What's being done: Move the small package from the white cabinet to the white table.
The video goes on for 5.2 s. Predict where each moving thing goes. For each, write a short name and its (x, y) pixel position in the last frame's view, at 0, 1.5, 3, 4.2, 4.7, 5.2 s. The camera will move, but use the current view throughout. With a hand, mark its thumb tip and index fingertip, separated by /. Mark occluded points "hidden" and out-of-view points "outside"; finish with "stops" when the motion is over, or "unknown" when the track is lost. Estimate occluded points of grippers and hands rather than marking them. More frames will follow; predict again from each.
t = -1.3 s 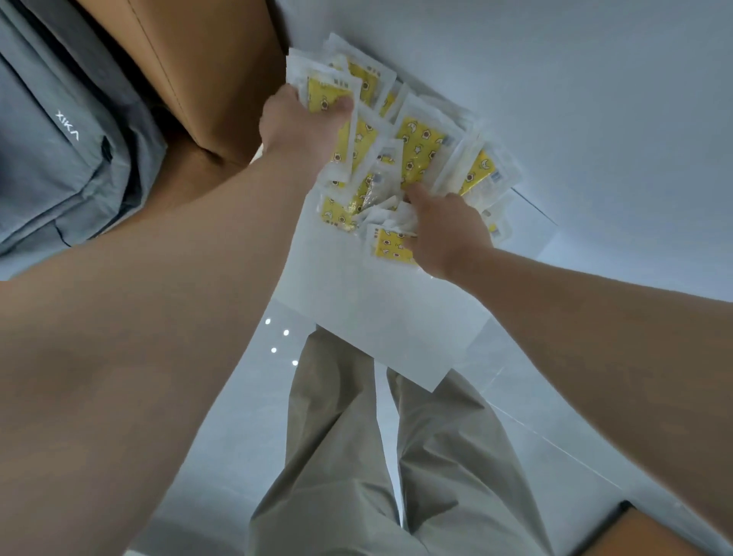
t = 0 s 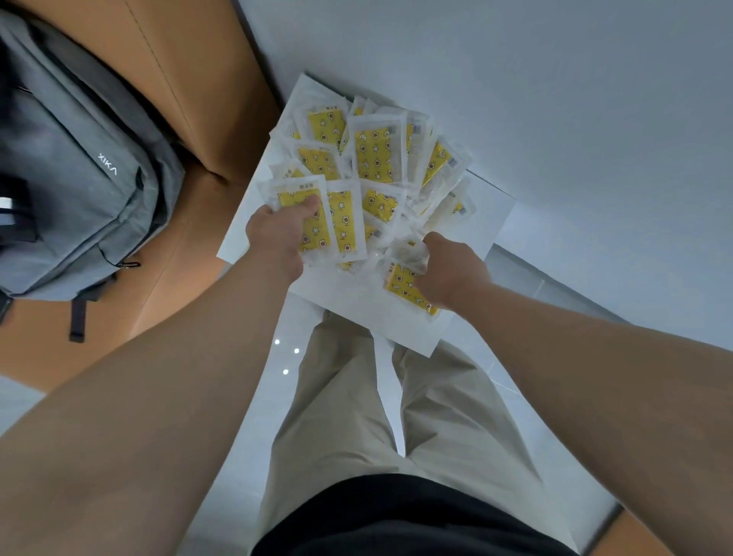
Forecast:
bunch of yellow packets: (318, 218) (313, 285) outside outside outside outside
bunch of yellow packets: (412, 279) (495, 265) outside outside outside outside
left hand: (323, 198)/(306, 197) (307, 256)/(299, 237) outside outside outside outside
right hand: (428, 276)/(426, 256) (510, 280)/(518, 239) outside outside outside outside

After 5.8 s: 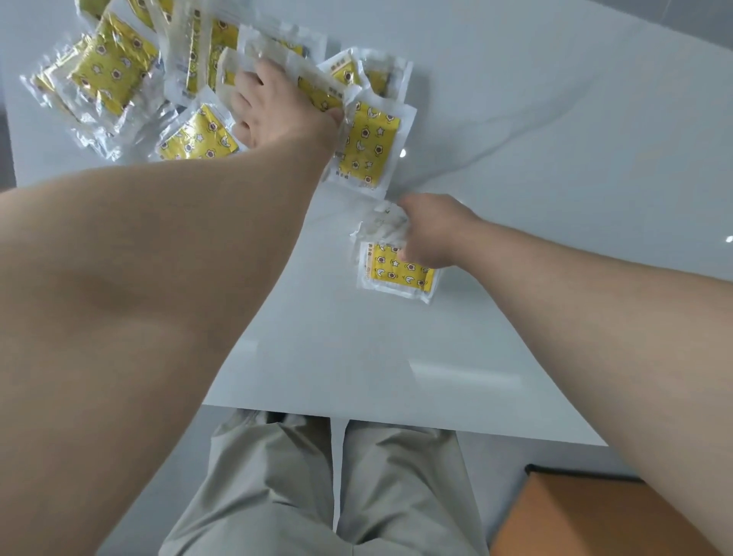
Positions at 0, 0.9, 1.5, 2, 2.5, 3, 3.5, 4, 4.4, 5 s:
bunch of yellow packets: (399, 259) (341, 189) (356, 188) stops
left hand: (336, 106)/(274, 77) (228, 280)/(210, 250) (256, 465)/(254, 455) outside outside outside outside outside outside outside
right hand: (407, 243)/(397, 221) (370, 204)/(346, 164) (548, 501)/(548, 482) outside outside outside outside outside outside outside

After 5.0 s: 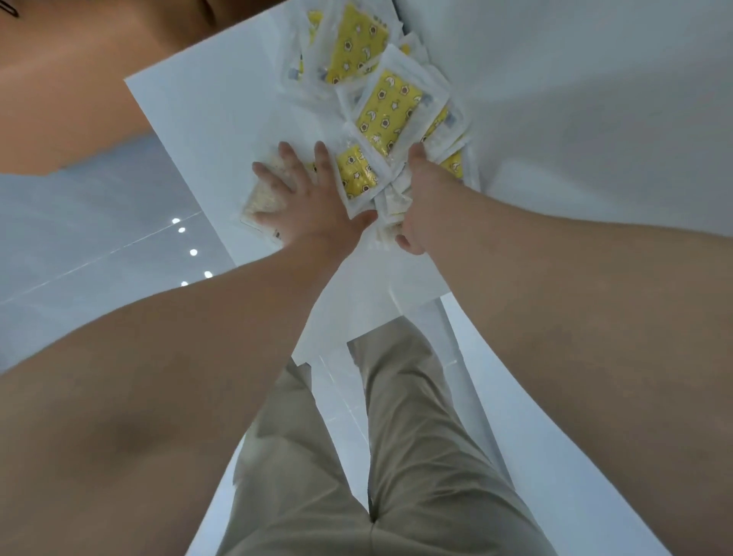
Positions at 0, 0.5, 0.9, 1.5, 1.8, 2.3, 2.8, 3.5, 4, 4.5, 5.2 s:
small bunch of beige-backed packets: (281, 195) (325, 158) (292, 177) (29, 280) outside outside outside outside outside outside outside
stack of yellow packets: (429, 161) (431, 181) (453, 230) (393, 306) (109, 333) outside outside outside outside outside outside
left hand: (373, 211)/(315, 144) (294, 205)/(307, 160) (278, 207)/(275, 159) outside outside outside outside outside outside outside outside
right hand: (411, 152)/(418, 195) (409, 189)/(419, 206) (438, 251)/(450, 261) (371, 420)/(394, 372) (36, 477)/(101, 377) outside outside outside outside outside outside

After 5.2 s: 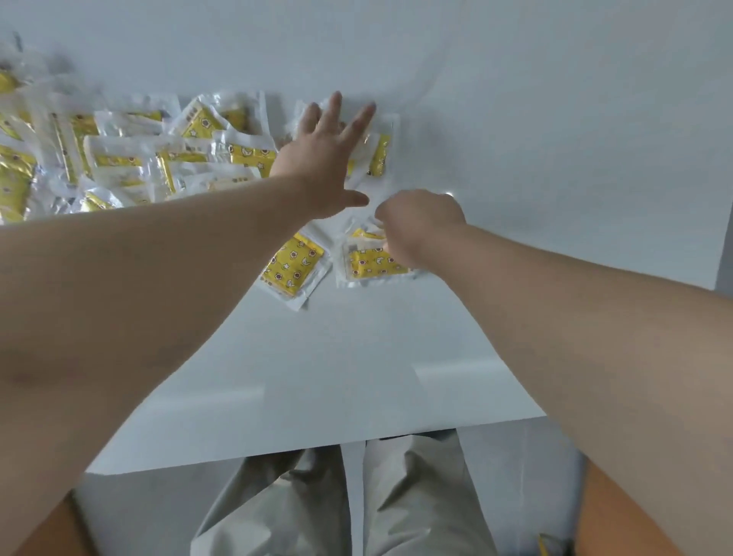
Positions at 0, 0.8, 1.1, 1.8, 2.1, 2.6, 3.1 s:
small bunch of beige-backed packets: (355, 143) (334, 138) (334, 138) (334, 138) hidden hidden hidden
stack of yellow packets: (376, 254) (356, 229) (360, 233) (360, 233) (360, 233) hidden hidden
left hand: (359, 199)/(364, 108) (280, 277)/(284, 228) (278, 380)/(287, 311) outside outside outside outside
right hand: (401, 230)/(391, 235) (399, 241)/(398, 196) (446, 366)/(463, 342) outside outside outside outside

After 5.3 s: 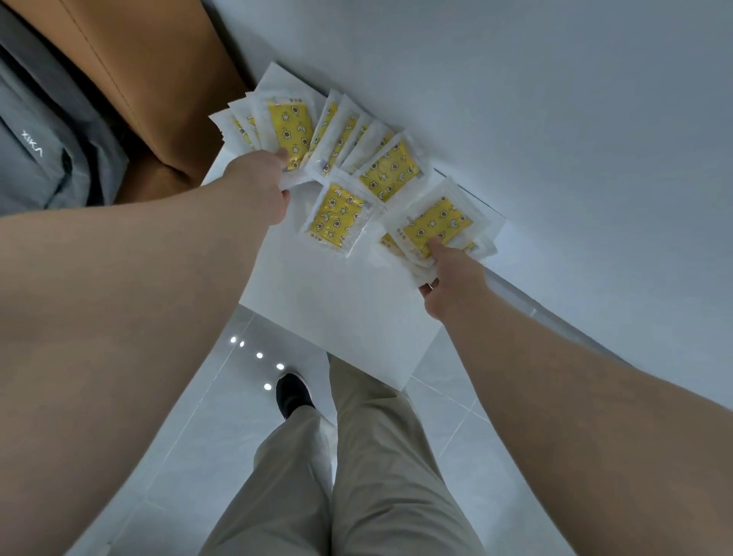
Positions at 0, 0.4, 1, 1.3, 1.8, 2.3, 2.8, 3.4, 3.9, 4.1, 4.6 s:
fanned stack of yellow packets: (275, 132) (231, 165) (75, 283) outside outside outside outside outside outside outside outside
stack of yellow packets: (436, 229) (456, 238) (384, 225) (221, 281) outside outside outside outside outside outside outside
right hand: (427, 239)/(431, 250) (446, 255)/(453, 247) (395, 263)/(381, 228) (238, 321)/(220, 284) outside outside outside outside outside outside outside

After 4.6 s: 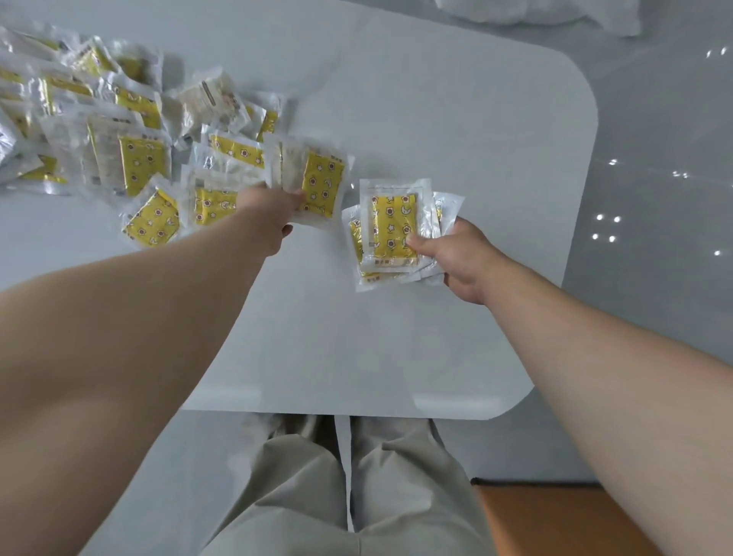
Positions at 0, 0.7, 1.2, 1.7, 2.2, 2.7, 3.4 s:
fanned stack of yellow packets: (309, 180) (291, 213) (291, 213) (291, 213) hidden hidden hidden
stack of yellow packets: (395, 232) (324, 160) (302, 163) (312, 165) (312, 165) hidden hidden
left hand: (305, 190)/(289, 193) (255, 229)/(230, 212) (253, 233)/(236, 216) (273, 269)/(259, 248) (386, 414)/(377, 383) outside outside
right hand: (399, 239)/(407, 225) (333, 158)/(340, 129) (307, 160)/(330, 91) (378, 242)/(388, 224) (516, 442)/(504, 432) outside outside

